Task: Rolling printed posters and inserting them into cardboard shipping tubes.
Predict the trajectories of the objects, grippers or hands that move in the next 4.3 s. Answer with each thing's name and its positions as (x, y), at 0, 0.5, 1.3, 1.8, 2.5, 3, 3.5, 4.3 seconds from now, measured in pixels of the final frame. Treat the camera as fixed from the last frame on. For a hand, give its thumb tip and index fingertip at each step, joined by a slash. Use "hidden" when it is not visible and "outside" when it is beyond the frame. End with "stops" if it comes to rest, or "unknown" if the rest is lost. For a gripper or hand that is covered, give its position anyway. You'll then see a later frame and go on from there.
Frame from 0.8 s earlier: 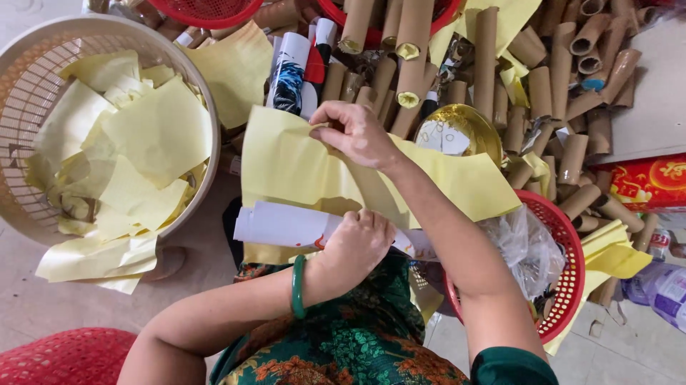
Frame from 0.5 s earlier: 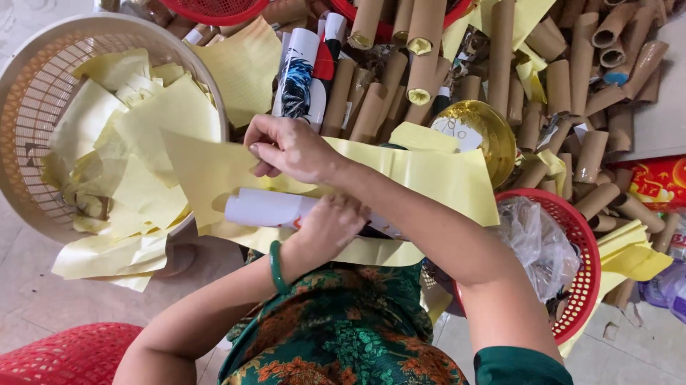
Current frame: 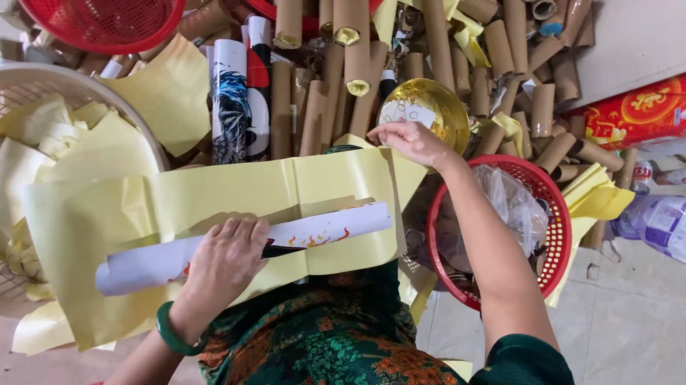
rolled white poster with flame and money print: (247, 247) (247, 240) (261, 233) (261, 235) (287, 236) (292, 234) (297, 232) (294, 255)
long yellow backing paper sheet: (220, 230) (225, 234) (243, 229) (246, 224) (264, 207) (269, 203) (276, 200) (271, 225)
small yellow paper sheet: hidden hidden (424, 254) (478, 212) (442, 211) (437, 201) (434, 203) hidden
left hand: (264, 261)/(261, 221) (272, 255)/(263, 217) (286, 243)/(273, 207) (290, 249)/(277, 205) (296, 258)/(311, 221) (298, 249)/(308, 209) (244, 264)/(261, 213) (305, 273)/(312, 242)
right hand: (385, 140)/(373, 135) (417, 205)/(416, 197) (447, 235)/(435, 212) (502, 189)/(523, 176) (435, 169)/(439, 169) (356, 260)/(352, 236) (365, 235)/(358, 229) (405, 178)/(408, 176)

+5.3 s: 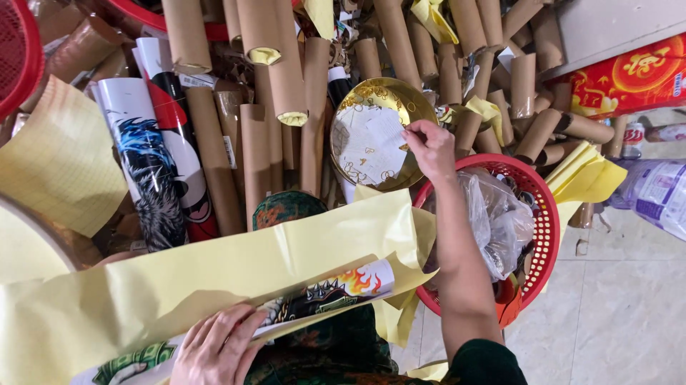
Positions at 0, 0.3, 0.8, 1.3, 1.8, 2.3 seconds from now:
rolled white poster with flame and money print: (238, 329) (243, 321) (221, 323) hidden hidden hidden
long yellow backing paper sheet: (214, 294) (206, 291) (183, 309) (209, 309) (201, 312) (184, 283)
small yellow paper sheet: (416, 251) (413, 274) (405, 274) (419, 270) hidden hidden
small white paper slip: (386, 128) (320, 215) (274, 288) hidden hidden hidden
left hand: (259, 343)/(259, 311) (259, 343)/(268, 310) (249, 325)/(246, 295) (196, 337)/(186, 306) (225, 347)/(178, 309) (278, 310)/(274, 289)
right hand: (404, 134)/(405, 132) (348, 212)/(349, 208) (298, 329)/(290, 311) (302, 296)/(307, 268) (323, 303)/(321, 255) (282, 298)/(267, 254)

